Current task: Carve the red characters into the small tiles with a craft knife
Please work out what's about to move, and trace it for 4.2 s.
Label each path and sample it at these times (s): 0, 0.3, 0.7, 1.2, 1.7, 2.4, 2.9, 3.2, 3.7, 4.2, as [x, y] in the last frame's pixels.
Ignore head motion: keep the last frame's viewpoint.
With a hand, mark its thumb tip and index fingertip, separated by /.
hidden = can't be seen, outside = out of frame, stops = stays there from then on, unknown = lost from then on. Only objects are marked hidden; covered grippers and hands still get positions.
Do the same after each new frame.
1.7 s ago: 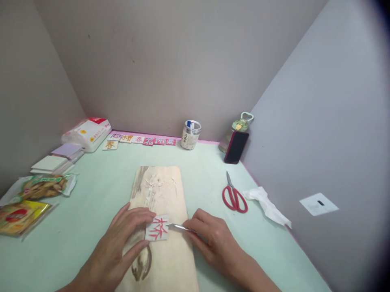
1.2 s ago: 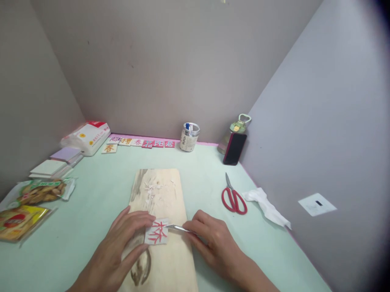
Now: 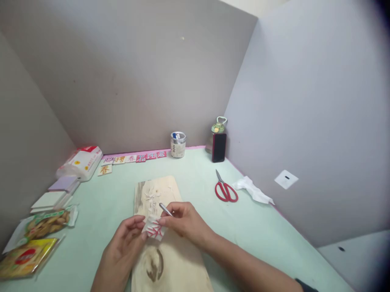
small white tile with red characters: [154, 229] [156, 227] [156, 227] [158, 232] [161, 231] [155, 255] [152, 241] [151, 245] stops
silver craft knife: [168, 212] [167, 208] [169, 209] [167, 214] [169, 212] [167, 232] [175, 222] [174, 235] [171, 256] [170, 257]
left hand: [148, 230]/[143, 220] [155, 235]/[150, 234] [148, 230]/[150, 229] [149, 233]/[149, 229] [151, 236]/[153, 232] [154, 241]/[150, 228] [148, 241]/[150, 223] [152, 252]/[155, 231] [150, 257]/[153, 234] [150, 256]/[153, 234]
right hand: [157, 221]/[165, 224] [160, 219]/[162, 222] [158, 223]/[162, 223] [158, 225]/[159, 225] [158, 225]/[163, 226] [159, 252]/[169, 240] [175, 227]/[175, 231] [178, 234]/[176, 239] [177, 261]/[165, 257] [176, 261]/[163, 257]

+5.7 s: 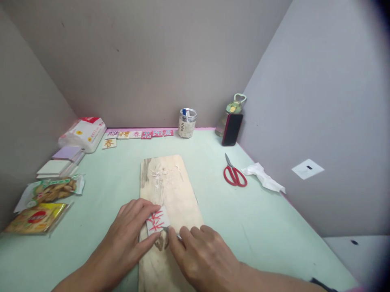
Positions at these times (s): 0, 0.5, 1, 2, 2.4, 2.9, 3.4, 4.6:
small white tile with red characters: [157, 221] [157, 221] [157, 222] [160, 216] [165, 209] stops
silver craft knife: [179, 237] [180, 237] [172, 226] [173, 205] [179, 205] [178, 207] [177, 207] [181, 210]
left hand: [157, 229]/[160, 211] [156, 229]/[159, 212] [156, 229]/[160, 212] [154, 221]/[160, 198] [155, 213]/[154, 193] [157, 216]/[157, 197] [158, 216]/[158, 198] [155, 216]/[158, 201]
right hand: [180, 242]/[172, 231] [183, 240]/[173, 229] [190, 233]/[178, 230] [167, 218]/[172, 215] [167, 219]/[172, 220] [172, 217]/[171, 217] [170, 219]/[171, 217] [173, 213]/[174, 214]

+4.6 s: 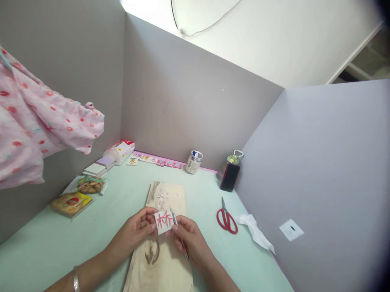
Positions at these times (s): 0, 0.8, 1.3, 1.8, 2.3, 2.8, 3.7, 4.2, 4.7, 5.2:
small white tile with red characters: [165, 221] [161, 232] [160, 234] [163, 225] [163, 224] [163, 224] [161, 233] [163, 231] stops
left hand: [158, 223]/[160, 216] [159, 226]/[155, 226] [160, 226]/[155, 226] [159, 222]/[165, 212] [159, 228]/[164, 212] [158, 224]/[162, 209] [158, 224]/[160, 213] [155, 220]/[160, 208] stops
right hand: [172, 224]/[170, 229] [169, 234]/[169, 228] [167, 239]/[169, 234] [167, 240]/[171, 234] [167, 239]/[171, 234] [167, 237]/[171, 237] [169, 234]/[172, 230] [170, 231]/[170, 225] stops

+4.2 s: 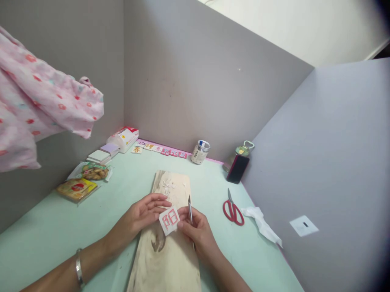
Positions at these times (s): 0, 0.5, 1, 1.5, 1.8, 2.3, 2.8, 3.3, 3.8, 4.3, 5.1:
small white tile with red characters: [169, 221] [169, 220] [169, 220] [169, 219] [168, 222] [162, 234] [161, 232] stops
silver craft knife: [191, 213] [190, 214] [190, 214] [190, 214] [190, 214] [188, 213] [179, 230] [175, 235] [174, 234] [174, 235] [167, 227]
left hand: [162, 210]/[166, 198] [162, 209]/[165, 199] [160, 207]/[164, 199] [161, 207]/[164, 200] [162, 211]/[166, 201] [164, 222]/[169, 212] [158, 232]/[166, 212] [156, 243]/[157, 228] [157, 243]/[157, 228] [157, 242]/[157, 227] [163, 236]/[157, 228]
right hand: [177, 222]/[177, 214] [177, 222]/[177, 215] [177, 224]/[177, 215] [176, 224]/[176, 214] [176, 224]/[176, 215] [189, 216]/[183, 222] [185, 236]/[174, 232] [180, 242]/[175, 247] [180, 240]/[174, 245] [182, 241]/[175, 245] [177, 242]/[168, 243]

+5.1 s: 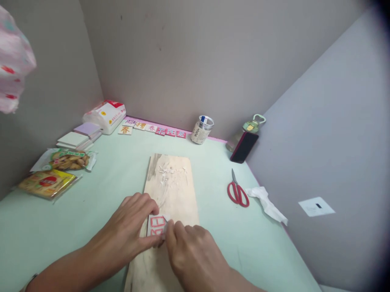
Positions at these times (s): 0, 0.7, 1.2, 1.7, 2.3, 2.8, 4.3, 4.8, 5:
left hand: [162, 231]/[154, 222] [153, 233]/[155, 216] [154, 233]/[154, 218] [155, 232]/[154, 218] [155, 233]/[153, 220] [155, 232]/[149, 223] [154, 232]/[149, 224] [157, 229]/[149, 225] [159, 227]/[149, 226]
right hand: [179, 238]/[168, 240] [176, 239]/[167, 223] [187, 243]/[173, 224] [182, 239]/[172, 221] [189, 238]/[176, 225] [186, 235]/[173, 222] [184, 236]/[178, 237] [182, 237]/[172, 241] [175, 242]/[168, 234]

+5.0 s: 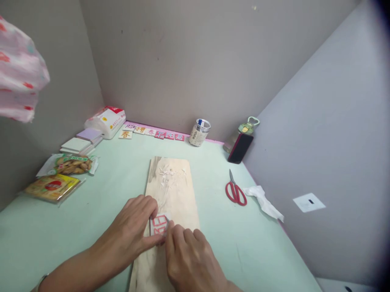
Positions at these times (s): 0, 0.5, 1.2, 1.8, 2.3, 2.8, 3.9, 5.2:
small white tile with red characters: [159, 226] [160, 226] [160, 225] [161, 225] [161, 226] [160, 225] [165, 219] [167, 214]
silver craft knife: [169, 221] [169, 220] [169, 213] [174, 222] [173, 220] [171, 218] [188, 205] [188, 207]
left hand: [161, 227]/[152, 225] [159, 228]/[152, 224] [158, 228]/[152, 225] [156, 230]/[152, 224] [157, 230]/[152, 224] [158, 230]/[152, 225] [161, 224]/[164, 203] [168, 212]/[164, 209]
right hand: [177, 238]/[170, 232] [179, 235]/[171, 221] [181, 228]/[172, 216] [191, 235]/[179, 225] [186, 232]/[176, 222] [186, 231]/[175, 221] [174, 218]/[175, 220] [176, 218]/[180, 225]

